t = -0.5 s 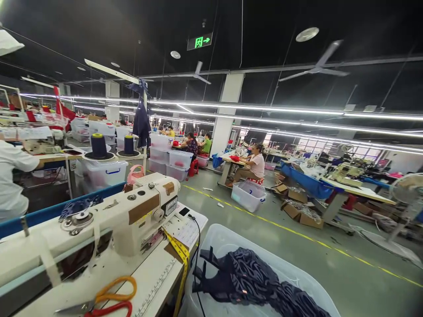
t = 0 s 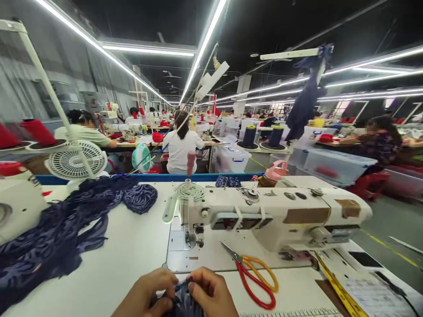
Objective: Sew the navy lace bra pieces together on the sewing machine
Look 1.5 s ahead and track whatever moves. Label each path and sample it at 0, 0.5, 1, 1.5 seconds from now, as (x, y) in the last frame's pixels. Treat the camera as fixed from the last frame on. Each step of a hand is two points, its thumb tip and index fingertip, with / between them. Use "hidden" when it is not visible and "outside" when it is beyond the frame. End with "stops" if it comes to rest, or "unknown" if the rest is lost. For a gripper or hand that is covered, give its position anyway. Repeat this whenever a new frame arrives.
navy lace bra piece: (183, 300) (184, 301) outside outside
right hand: (182, 286)/(184, 287) (182, 289)/(186, 291) (182, 292)/(184, 298) (177, 299)/(181, 308)

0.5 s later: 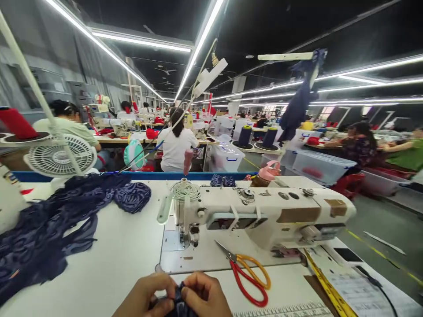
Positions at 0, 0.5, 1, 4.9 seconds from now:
navy lace bra piece: (180, 303) outside outside (159, 279)
right hand: (178, 290)/(182, 292) (179, 295)/(180, 299) (174, 301)/(177, 310) unknown

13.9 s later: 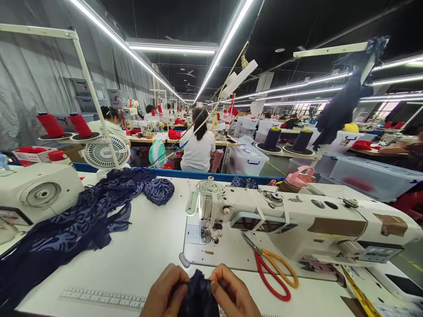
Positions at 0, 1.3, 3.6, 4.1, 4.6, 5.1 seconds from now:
navy lace bra piece: (198, 296) (195, 294) (158, 203) stops
navy lace bra piece with straps: hidden hidden (104, 211) (90, 198) (194, 314) (202, 267)
right hand: (211, 278)/(212, 291) (202, 281)/(203, 281) unknown

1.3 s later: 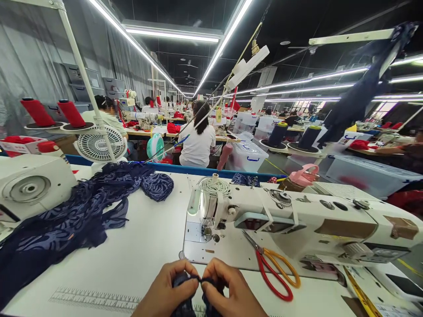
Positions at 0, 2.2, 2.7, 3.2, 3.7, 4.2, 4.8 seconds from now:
navy lace bra piece: (196, 295) (157, 199) stops
navy lace bra piece with straps: hidden (100, 207) (82, 195) outside (203, 268) (208, 269) (208, 270)
left hand: (200, 282)/(197, 281) (110, 196)/(104, 192) (83, 169)/(88, 163) (163, 283)/(173, 267) (186, 287)/(199, 273) (209, 316)/(211, 275) outside/(209, 275)

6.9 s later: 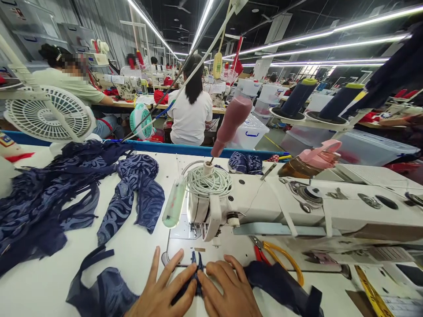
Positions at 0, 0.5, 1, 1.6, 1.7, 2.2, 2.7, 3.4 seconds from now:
navy lace bra piece with straps: (197, 271) (196, 274) (195, 286) (189, 310) (189, 316) outside outside (183, 316)
left hand: (190, 294)/(195, 282) (188, 301)/(193, 282) (178, 277)/(185, 286) (188, 301)/(186, 313) (189, 307)/outside outside (179, 307)/(178, 308) (176, 301)/(175, 307)
right hand: (209, 281)/(199, 274) (210, 285)/(199, 277) (215, 286)/(204, 277) (192, 304)/(196, 268) (190, 315)/(195, 274) outside/(183, 294) (180, 316)/(188, 295) (185, 314)/(190, 303)

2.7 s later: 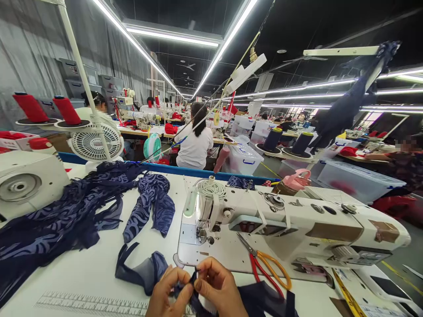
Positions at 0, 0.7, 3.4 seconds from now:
red-handled scissors: (254, 258) (254, 258) (249, 266)
navy lace bra piece with straps: (194, 290) (195, 286) (176, 281)
left hand: (192, 280)/(190, 289) (190, 278)/(188, 287) (186, 266)/(186, 274)
right hand: (195, 281)/(198, 275) (199, 274)/(200, 278) (257, 275)/(261, 275)

